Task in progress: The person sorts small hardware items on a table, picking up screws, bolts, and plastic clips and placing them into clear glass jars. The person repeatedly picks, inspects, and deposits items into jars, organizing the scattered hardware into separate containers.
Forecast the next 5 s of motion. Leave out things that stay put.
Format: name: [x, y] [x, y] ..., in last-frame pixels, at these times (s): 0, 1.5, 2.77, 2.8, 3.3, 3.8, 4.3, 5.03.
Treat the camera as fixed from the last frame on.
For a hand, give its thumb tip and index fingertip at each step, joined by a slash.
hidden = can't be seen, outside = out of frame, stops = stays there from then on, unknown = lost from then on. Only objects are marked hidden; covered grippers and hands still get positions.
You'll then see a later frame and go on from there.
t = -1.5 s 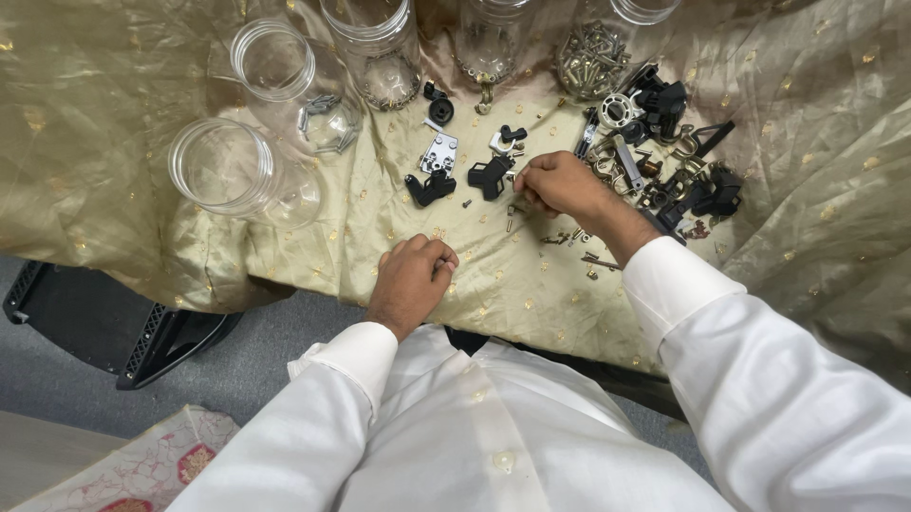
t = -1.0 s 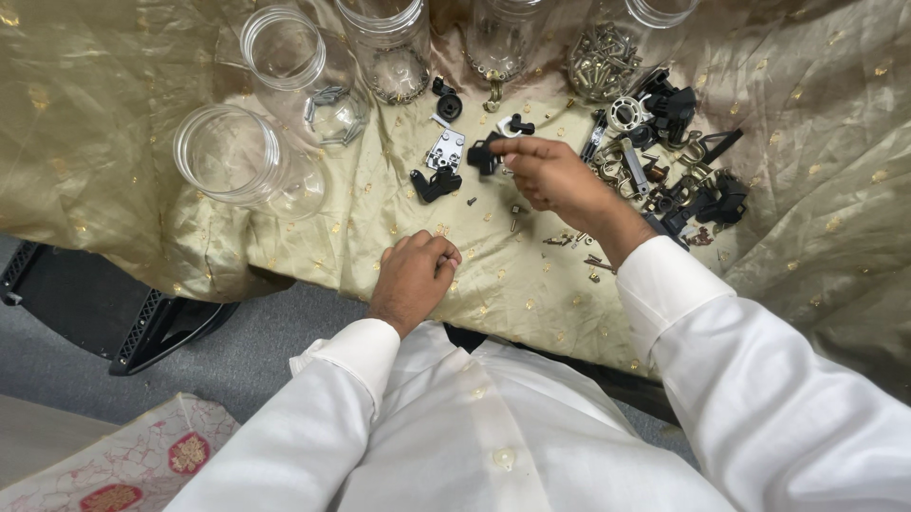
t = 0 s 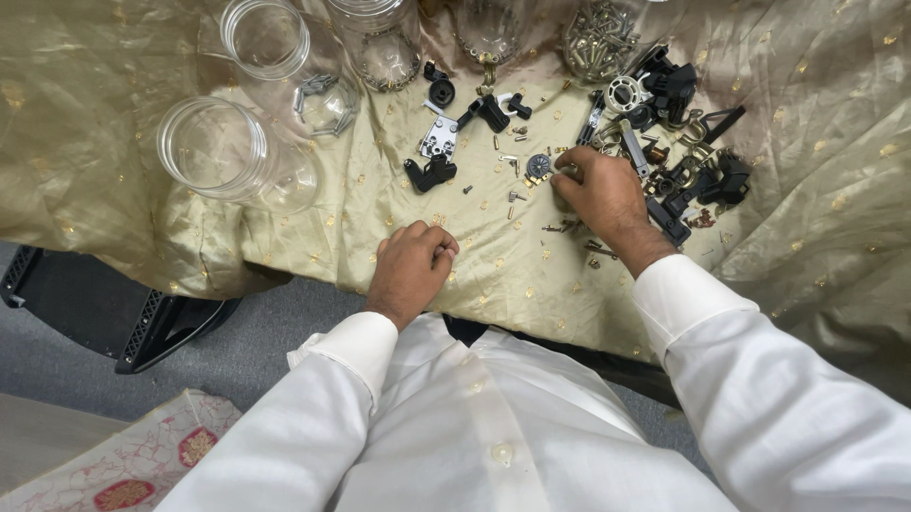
bunch of small metal screws: hidden [627, 207] hidden hidden hidden [649, 188] [650, 176] [652, 159]
right hand: [555, 180]/[561, 165] [617, 180]/[611, 181] [620, 217]/[622, 196] [617, 220]/[618, 201] [624, 200]/[635, 184] [661, 176]/[652, 171] [615, 169]/[625, 166] [602, 160]/[607, 149]

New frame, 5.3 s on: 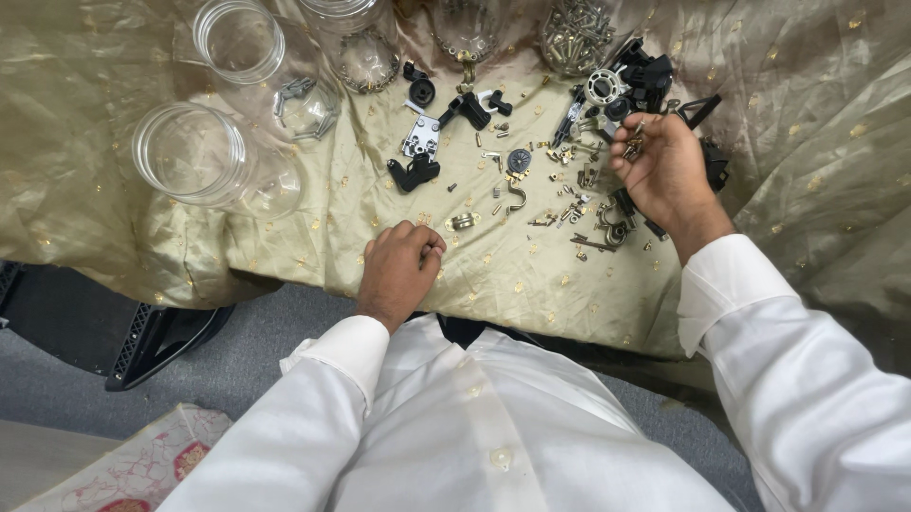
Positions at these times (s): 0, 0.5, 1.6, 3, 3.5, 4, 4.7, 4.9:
right hand: [641, 128]/[629, 120] [603, 143]/[613, 137] [572, 161]/[581, 153] [595, 156]/[605, 150] [598, 166]/[608, 161] [607, 177]/[616, 170] [628, 151]/[621, 153] [634, 136]/[624, 136]

